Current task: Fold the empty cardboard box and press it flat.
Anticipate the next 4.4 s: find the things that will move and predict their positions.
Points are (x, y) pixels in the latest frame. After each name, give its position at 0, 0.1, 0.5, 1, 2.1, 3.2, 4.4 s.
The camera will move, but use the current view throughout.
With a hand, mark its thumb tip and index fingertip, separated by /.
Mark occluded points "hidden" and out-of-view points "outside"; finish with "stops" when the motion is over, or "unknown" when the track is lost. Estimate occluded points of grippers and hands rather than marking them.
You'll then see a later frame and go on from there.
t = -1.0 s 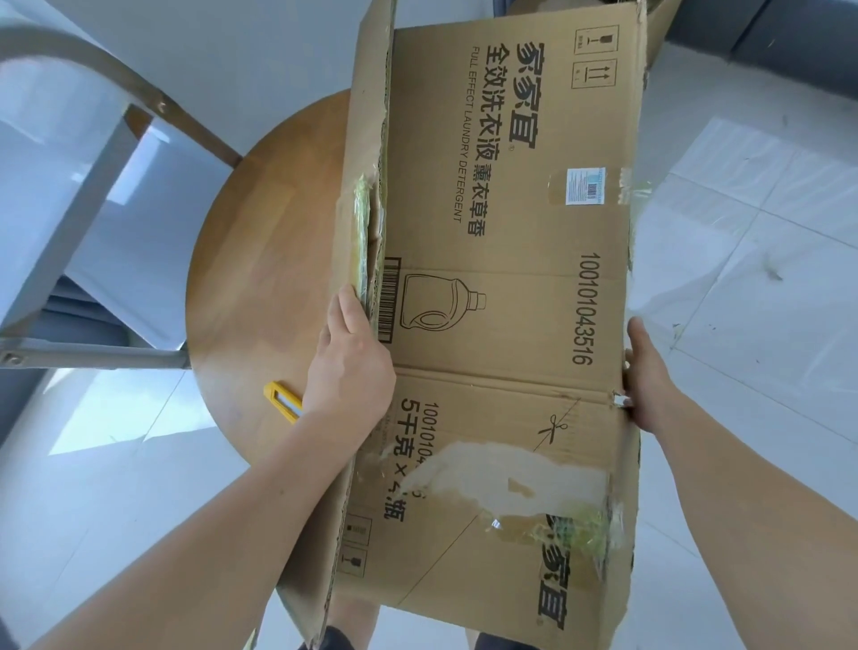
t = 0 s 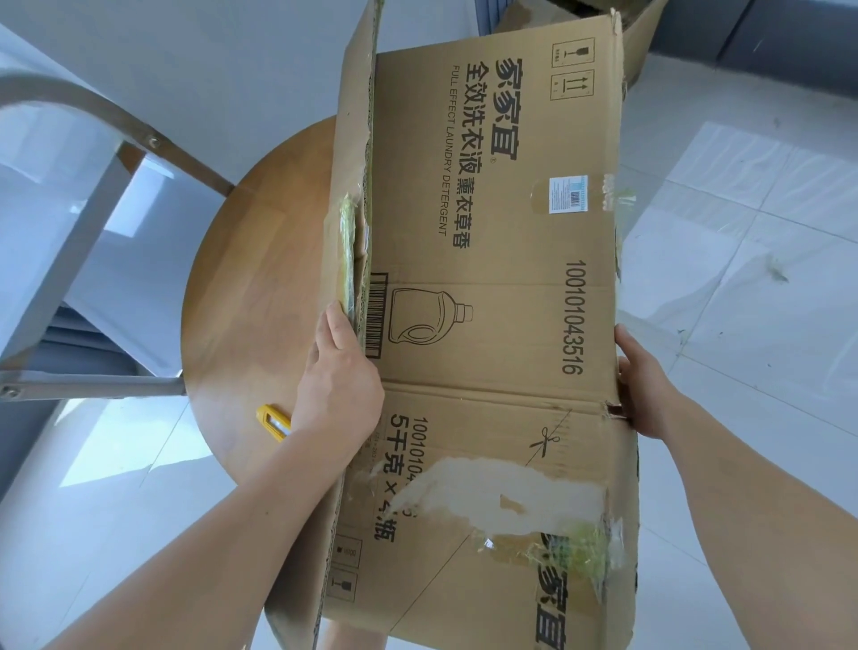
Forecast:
flattened brown cardboard box: (483, 379) (479, 378) (476, 384) (427, 388) (414, 385) (248, 624) outside
left hand: (356, 355)/(327, 303) (355, 357)/(324, 303) (334, 358)/(313, 299) (300, 348)/(290, 308) (294, 337)/(279, 288) outside/(11, 351) unknown
right hand: (611, 323)/(574, 361) (629, 323)/(603, 358) (721, 338)/(748, 368) (608, 353)/(673, 340) (653, 363)/(695, 396) outside unknown

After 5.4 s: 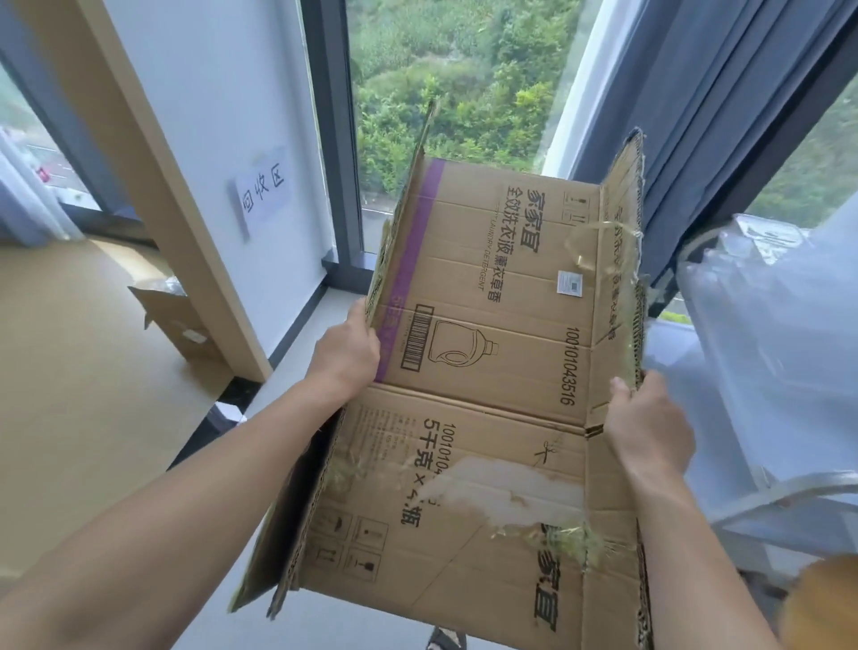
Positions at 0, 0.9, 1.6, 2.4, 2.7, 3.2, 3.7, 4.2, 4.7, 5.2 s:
flattened brown cardboard box: (477, 399) (334, 278) (341, 268) (335, 328) (330, 339) (343, 355) (351, 363) stops
left hand: (366, 323)/(365, 295) (256, 238)/(253, 225) (286, 247)/(282, 238) (294, 315)/(289, 306) (292, 323)/(289, 315) (300, 330)/(299, 332) (288, 351)/(284, 337) (307, 384)/(303, 363) (330, 397)/(329, 371) (333, 396)/(330, 371)
right hand: (624, 380)/(642, 381) (425, 255)/(437, 263) (401, 254)/(411, 257) (376, 323)/(384, 322) (372, 337)/(381, 337) (391, 356)/(400, 357) (403, 364)/(411, 369) (406, 368)/(418, 368) (370, 385)/(387, 373) (358, 391)/(379, 378)

